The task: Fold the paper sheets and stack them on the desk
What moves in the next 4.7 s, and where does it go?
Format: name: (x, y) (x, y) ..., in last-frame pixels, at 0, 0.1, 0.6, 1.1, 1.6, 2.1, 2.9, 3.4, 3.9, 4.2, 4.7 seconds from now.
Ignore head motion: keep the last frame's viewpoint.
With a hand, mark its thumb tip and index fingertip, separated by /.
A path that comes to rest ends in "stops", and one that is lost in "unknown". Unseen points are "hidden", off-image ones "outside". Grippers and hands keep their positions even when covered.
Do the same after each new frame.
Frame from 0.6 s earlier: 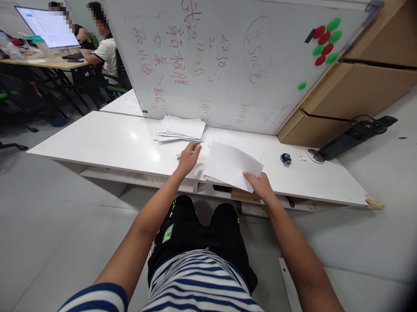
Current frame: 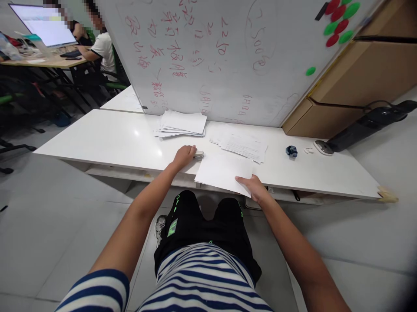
set of white paper sheets: (225, 172) (224, 174) (225, 176) (225, 176) (226, 178) (226, 180) (241, 186) stops
beige stapler: (196, 155) (200, 158) (205, 158) (208, 158) (208, 159) (209, 160) (206, 160) stops
left hand: (196, 146)/(198, 154) (201, 149)/(201, 159) (214, 143)/(211, 145) (217, 149)/(213, 144) (217, 149)/(211, 144) (217, 150)/(211, 143) (214, 145)/(210, 142) (214, 145)/(210, 143) (214, 144)/(211, 143) (214, 144)/(211, 143) (209, 139)/(209, 141)
right hand: (235, 177)/(237, 175) (234, 178)/(236, 176) (234, 181)/(235, 179) (235, 181)/(237, 179) (236, 182)/(237, 180) (237, 183)/(238, 180) (252, 190)/(254, 188) stops

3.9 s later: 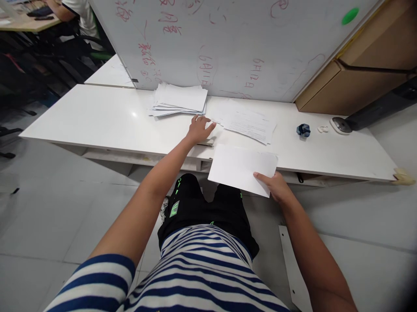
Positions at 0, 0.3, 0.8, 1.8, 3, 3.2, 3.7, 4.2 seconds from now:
set of white paper sheets: (242, 169) (242, 169) (244, 168) (181, 98) stops
set of printed paper sheets: (250, 125) (250, 125) (250, 125) (250, 125) (251, 124) (252, 123) (254, 118) (257, 116)
beige stapler: (206, 141) (206, 142) (205, 141) (208, 144) (196, 138) stops
left hand: (214, 124)/(211, 122) (214, 123)/(211, 122) (209, 118)/(209, 120) (205, 123)/(208, 131) (235, 122)/(234, 123) (237, 119)/(237, 122) (239, 119)/(239, 123) (250, 122)/(249, 126)
right hand: (254, 173)/(256, 170) (254, 173)/(256, 170) (255, 172)/(259, 169) (204, 102)/(208, 98) (246, 130)/(245, 131) (248, 129)/(246, 131) (251, 127)/(249, 128) (251, 125)/(253, 128)

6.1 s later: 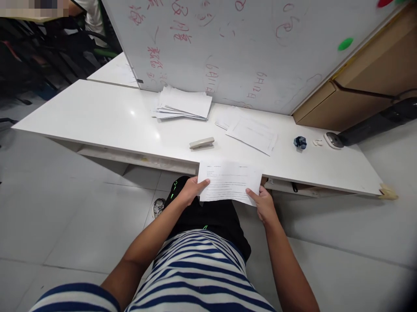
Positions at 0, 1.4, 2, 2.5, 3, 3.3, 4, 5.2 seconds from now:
set of printed paper sheets: (229, 182) (236, 149) (238, 148) (237, 149) (257, 164) (249, 164) (224, 156) (225, 157)
left hand: (210, 179)/(210, 179) (217, 150)/(216, 145) (223, 144)/(221, 142) (221, 145)/(221, 145) (208, 128)/(207, 127) (207, 131)/(201, 125) (214, 126)/(211, 125) (218, 135)/(213, 127)
right hand: (250, 188)/(250, 183) (246, 155)/(249, 145) (249, 151)/(250, 142) (245, 155)/(246, 148) (267, 177)/(267, 175) (258, 176)/(258, 175) (236, 169)/(235, 165) (238, 170)/(236, 166)

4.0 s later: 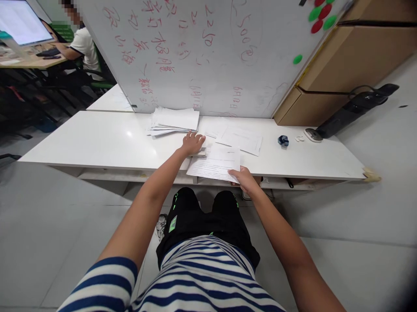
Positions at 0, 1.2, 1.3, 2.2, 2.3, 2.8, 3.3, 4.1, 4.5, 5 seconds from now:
set of printed paper sheets: (216, 162) (217, 163) (218, 164) (244, 176) (245, 177) (217, 132) (175, 121) stops
set of printed paper sheets: (241, 140) (241, 140) (241, 140) (241, 140) (241, 140) (241, 140) (241, 140) (230, 137) (237, 133) (234, 139)
left hand: (203, 137)/(201, 136) (208, 144)/(203, 138) (207, 144)/(202, 138) (202, 140)/(200, 138) (202, 140)/(200, 138) (201, 144)/(200, 140) (201, 142)/(200, 143) (187, 138)/(187, 139) (187, 132)/(187, 132) (232, 140)/(225, 138)
right hand: (228, 172)/(227, 169) (230, 173)/(228, 170) (230, 173)/(228, 170) (256, 185)/(256, 182) (255, 185)/(256, 182) (223, 141)/(225, 138) (189, 125)/(192, 117) (232, 142)/(234, 135) (239, 139)/(237, 140) (233, 144)/(233, 146)

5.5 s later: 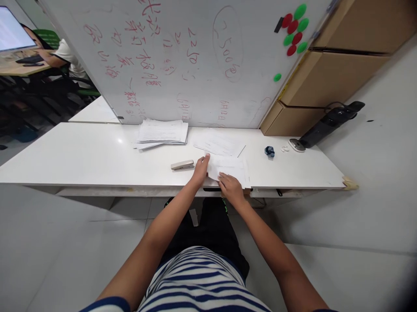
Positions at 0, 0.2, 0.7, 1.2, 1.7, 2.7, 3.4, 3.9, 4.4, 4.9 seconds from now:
set of printed paper sheets: (229, 171) (227, 173) (222, 172) (222, 174) (222, 172) (228, 167) (210, 164) (211, 168) (211, 169) (221, 167)
left hand: (209, 157)/(210, 158) (206, 165)/(207, 172) (206, 167)/(205, 172) (206, 167)/(205, 172) (209, 167)/(206, 171) (204, 169)/(204, 162) (195, 165)/(196, 162) (197, 165)/(196, 163) (199, 167)/(198, 167) (184, 146)/(183, 147)
right hand: (220, 181)/(216, 178) (217, 187)/(215, 182) (222, 155)/(222, 153) (225, 152)/(224, 154) (235, 186)/(228, 181) (249, 170)/(254, 162) (222, 168)/(222, 163) (221, 170)/(221, 163) (221, 172)/(221, 167) (231, 173)/(233, 170)

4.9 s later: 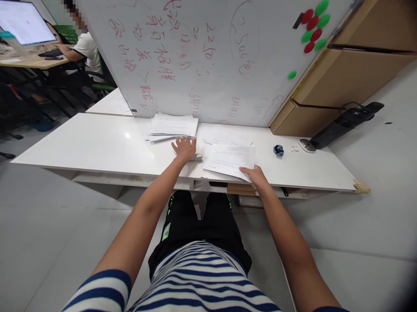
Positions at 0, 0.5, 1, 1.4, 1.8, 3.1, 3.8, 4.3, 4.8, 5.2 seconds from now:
set of printed paper sheets: (229, 161) (213, 161) (212, 162) (212, 163) (235, 169) (204, 118) (174, 126) stops
left hand: (194, 139)/(192, 140) (198, 142)/(193, 141) (198, 144)/(193, 142) (202, 146)/(192, 140) (199, 144)/(192, 141) (197, 145)/(194, 144) (196, 146)/(194, 147) (194, 144)/(192, 145) stops
right hand: (239, 168)/(240, 165) (224, 167)/(224, 164) (222, 167)/(222, 164) (222, 168)/(222, 165) (245, 174)/(246, 172) (211, 129)/(214, 121) (202, 129)/(206, 124) (234, 152)/(233, 151) stops

